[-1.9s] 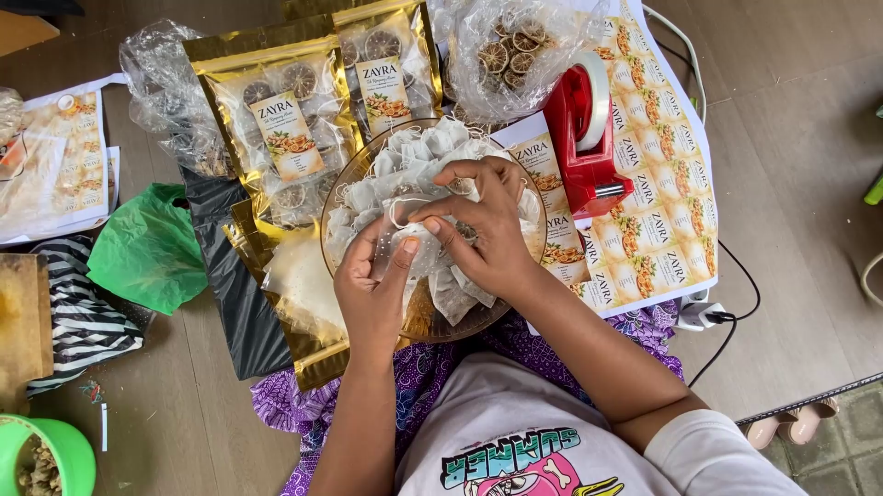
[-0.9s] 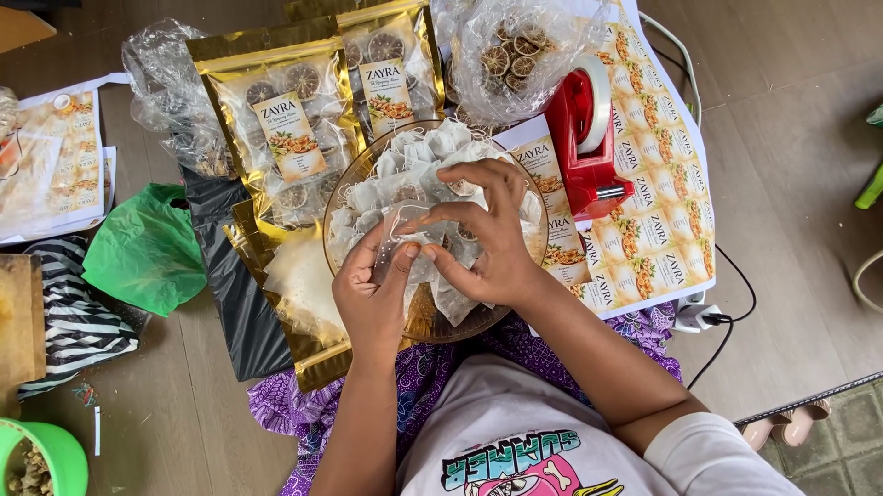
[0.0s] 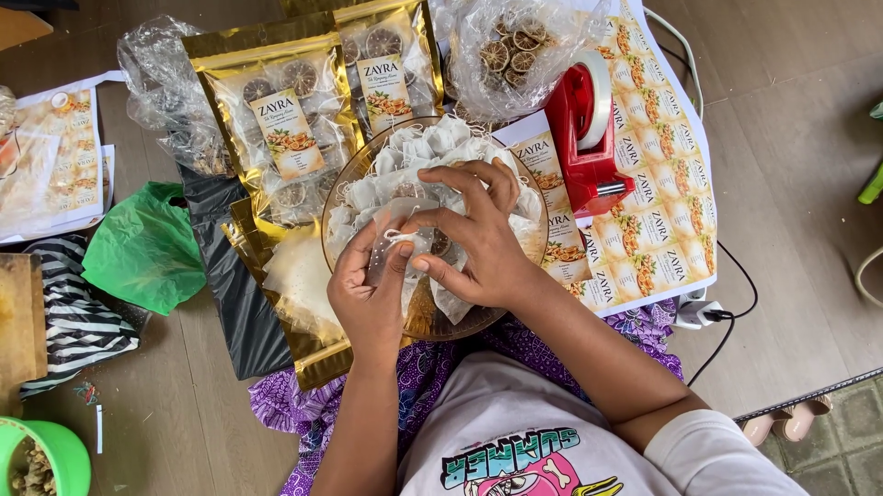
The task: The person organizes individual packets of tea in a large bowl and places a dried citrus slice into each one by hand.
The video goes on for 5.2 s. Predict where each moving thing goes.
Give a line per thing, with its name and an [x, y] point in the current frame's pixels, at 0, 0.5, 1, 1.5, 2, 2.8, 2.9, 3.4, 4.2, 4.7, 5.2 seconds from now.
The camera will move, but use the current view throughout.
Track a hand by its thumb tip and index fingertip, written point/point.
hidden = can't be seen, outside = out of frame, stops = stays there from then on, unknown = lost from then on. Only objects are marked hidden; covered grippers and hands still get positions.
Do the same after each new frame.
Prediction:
clear sachet with tea bag: [402, 252] [401, 253] [401, 255] [405, 249] [406, 252] [408, 252] [409, 252] [420, 241] [431, 229] stops
left hand: [410, 247]/[385, 217] [410, 253]/[387, 222] [415, 251]/[391, 219] [399, 246]/[391, 212] [387, 239]/[402, 207] [391, 242]/[405, 207] [392, 243]/[405, 207] [394, 240]/[410, 206] [412, 235]/[424, 203] stops
right hand: [409, 261]/[406, 226] [407, 256]/[408, 216] [405, 256]/[409, 223] [419, 225]/[417, 229] [419, 223]/[415, 206] [408, 248]/[416, 217] [408, 244]/[415, 214] [471, 170]/[469, 146] [535, 79]/[529, 66] [521, 70]/[514, 66] [533, 80]/[525, 68]

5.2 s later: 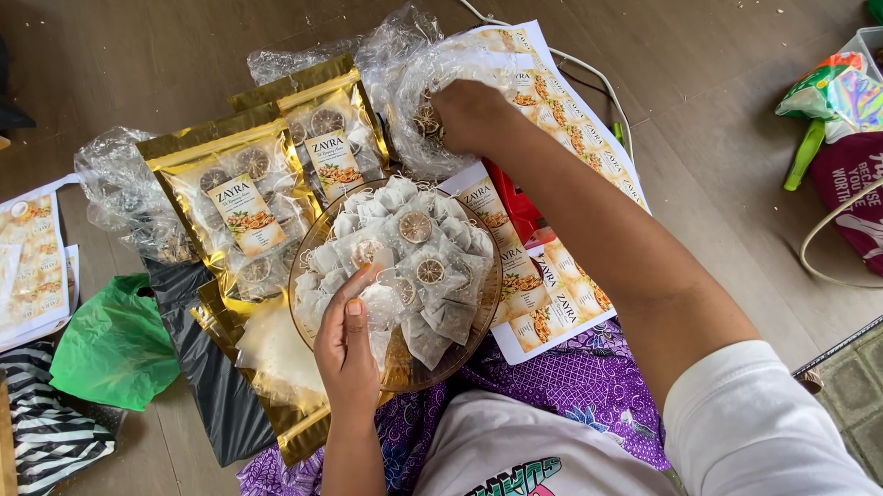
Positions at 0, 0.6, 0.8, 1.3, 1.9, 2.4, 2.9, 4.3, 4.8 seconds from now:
clear sachet with tea bag: [378, 295] [369, 298] [362, 300] [363, 298] [361, 307] [357, 306] [355, 305] [360, 303] [362, 301]
dried citrus slice: hidden [395, 162] [370, 246] [357, 269] [361, 295] [354, 301] [354, 308] hidden [368, 303]
left hand: [357, 303]/[366, 268] [340, 299]/[357, 265] [331, 293]/[338, 252] [338, 301]/[344, 268] [335, 304]/[339, 273] [332, 300]/[332, 267] [329, 298]/[330, 264] [350, 303]/[333, 270] [356, 298]/[339, 265]
right hand: [459, 134]/[450, 124] [407, 152]/[393, 155] [390, 233]/[366, 235] [370, 263]/[365, 253] [361, 285]/[353, 290] [360, 299]/[363, 285] [355, 294]/[349, 277] [358, 303]/[337, 273] [377, 267]/[368, 269]

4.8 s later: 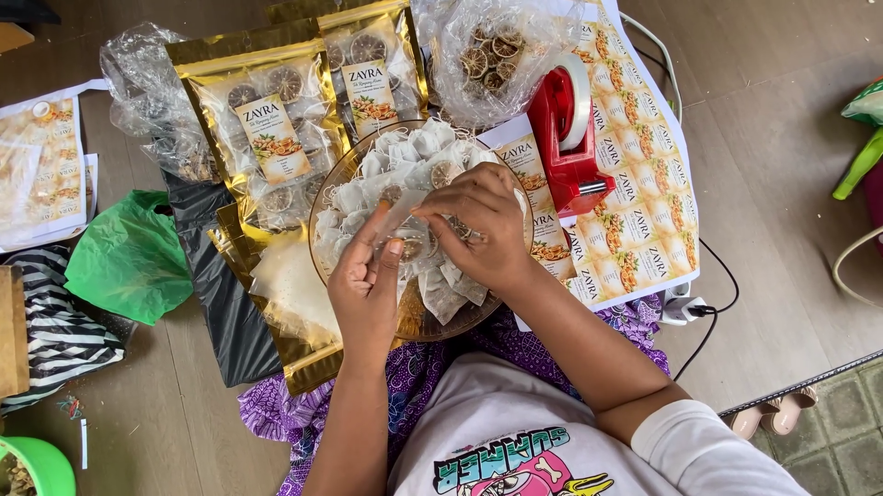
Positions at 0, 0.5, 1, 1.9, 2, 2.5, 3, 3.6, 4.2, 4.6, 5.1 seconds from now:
clear sachet with tea bag: [404, 245] [402, 245] [403, 241] [406, 243] [407, 244] [411, 245] [416, 248] [414, 260] [416, 262] [419, 262] [407, 243]
left hand: [398, 242]/[383, 205] [396, 247]/[384, 212] [395, 246]/[380, 209] [390, 242]/[383, 210] [385, 240]/[387, 211] [384, 240]/[385, 218] [388, 241]/[387, 220] [381, 242]/[385, 245] [382, 245]/[400, 248] [400, 250]/[396, 241] [397, 243]/[407, 240]
right hand: [425, 211]/[416, 212] [407, 232]/[408, 225] [437, 221]/[418, 214] [412, 231]/[418, 186] [412, 231]/[416, 187] [422, 232]/[420, 209] [432, 224]/[433, 196] [433, 227]/[430, 232] [436, 222]/[432, 226] [433, 223]/[430, 229] [422, 234]/[425, 223]

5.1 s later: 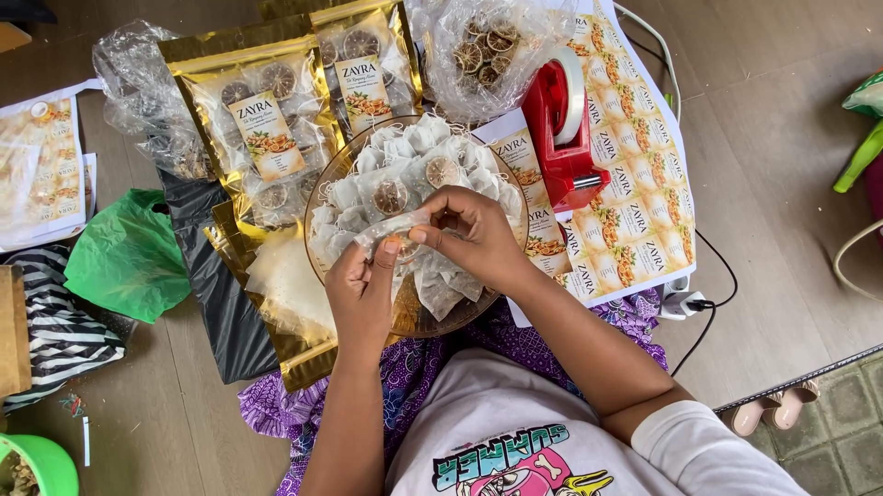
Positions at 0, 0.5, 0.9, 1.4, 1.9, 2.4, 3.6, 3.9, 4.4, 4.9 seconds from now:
left hand: [389, 242]/[399, 240] [390, 248]/[395, 246] [388, 258]/[385, 265] [395, 257]/[380, 284] [401, 256]/[390, 274] [401, 259]/[393, 247] [397, 255]/[376, 286] [375, 257]/[382, 261] [382, 254]/[385, 225] [388, 246]/[399, 234]
right hand: [414, 233]/[417, 222] [423, 233]/[425, 223] [609, 170]/[618, 145] [590, 175]/[585, 185] [600, 191]/[597, 200] [590, 206]/[588, 210] [569, 225]/[573, 219] [462, 258]/[459, 251] [400, 248]/[414, 220] [402, 243]/[428, 230]

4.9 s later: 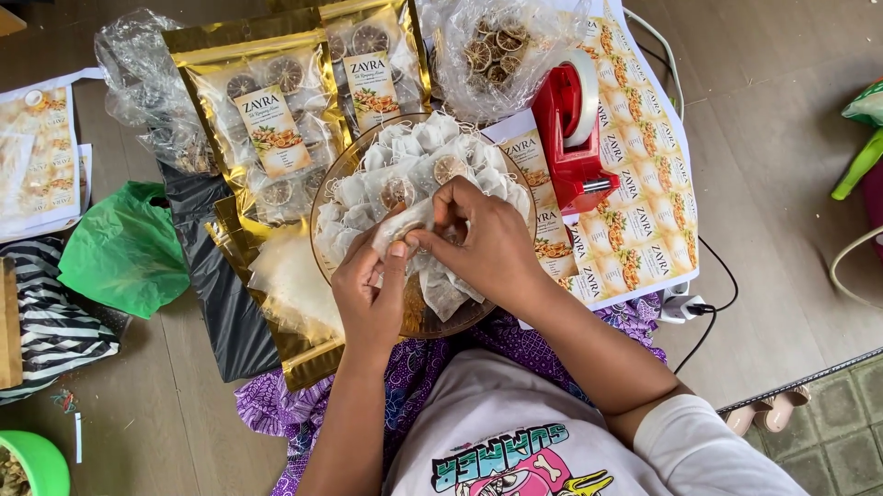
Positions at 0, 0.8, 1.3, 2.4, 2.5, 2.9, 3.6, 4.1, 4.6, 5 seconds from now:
clear sachet with tea bag: [403, 227] [413, 245] [418, 236] [396, 229] [397, 231] [404, 232] [483, 176] [475, 176] [477, 177] [457, 186]
dried citrus slice: hidden [418, 248] [424, 240] [400, 236] [402, 237] [408, 233] [489, 181] [480, 180] [482, 181] [460, 189]
left hand: [401, 239]/[411, 228] [376, 233]/[387, 264] [434, 253]/[418, 232] [409, 238]/[401, 231] [407, 237]/[399, 226] [392, 237]/[396, 234] [361, 242]/[367, 232] [399, 238]/[396, 218] [447, 248]/[422, 206] [445, 258]/[423, 203]
right hand: [415, 237]/[442, 225] [428, 221]/[433, 227] [435, 219]/[438, 218] [428, 233]/[431, 223] [430, 230]/[430, 221] [435, 223]/[433, 219] [521, 169]/[518, 167] [516, 170]/[511, 167] [519, 169]/[513, 167] [496, 174]/[490, 172]

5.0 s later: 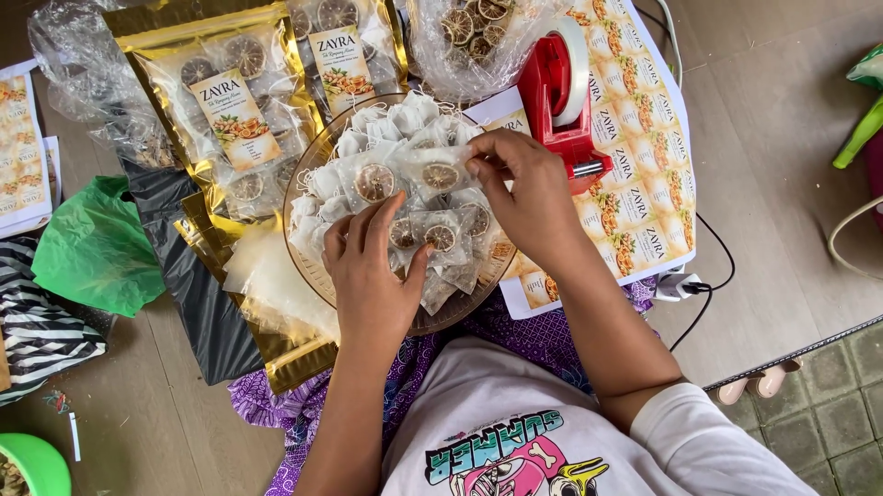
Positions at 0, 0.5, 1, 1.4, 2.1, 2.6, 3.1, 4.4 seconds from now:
clear sachet with tea bag: [435, 172] [425, 189] [416, 198] [406, 194] [406, 194] hidden hidden hidden
dried citrus slice: [439, 175] [427, 190] [421, 200] [409, 195] [409, 195] hidden hidden hidden
empty clear sachet: hidden hidden hidden hidden [262, 248] [369, 257] [371, 239] [328, 213]
left hand: [428, 247]/[401, 191] [411, 241]/[402, 192] [397, 238]/[395, 192] [284, 258]/[253, 250] [248, 262]/[241, 270] [346, 240]/[347, 242] [340, 222]/[342, 224] [319, 228]/[317, 237]
right hand: [476, 158]/[471, 156] [460, 172]/[461, 139] [438, 203]/[429, 195] [371, 269]/[357, 257] [367, 268]/[354, 242] [386, 247]/[373, 222] [385, 242]/[389, 239] [404, 285]/[406, 288]

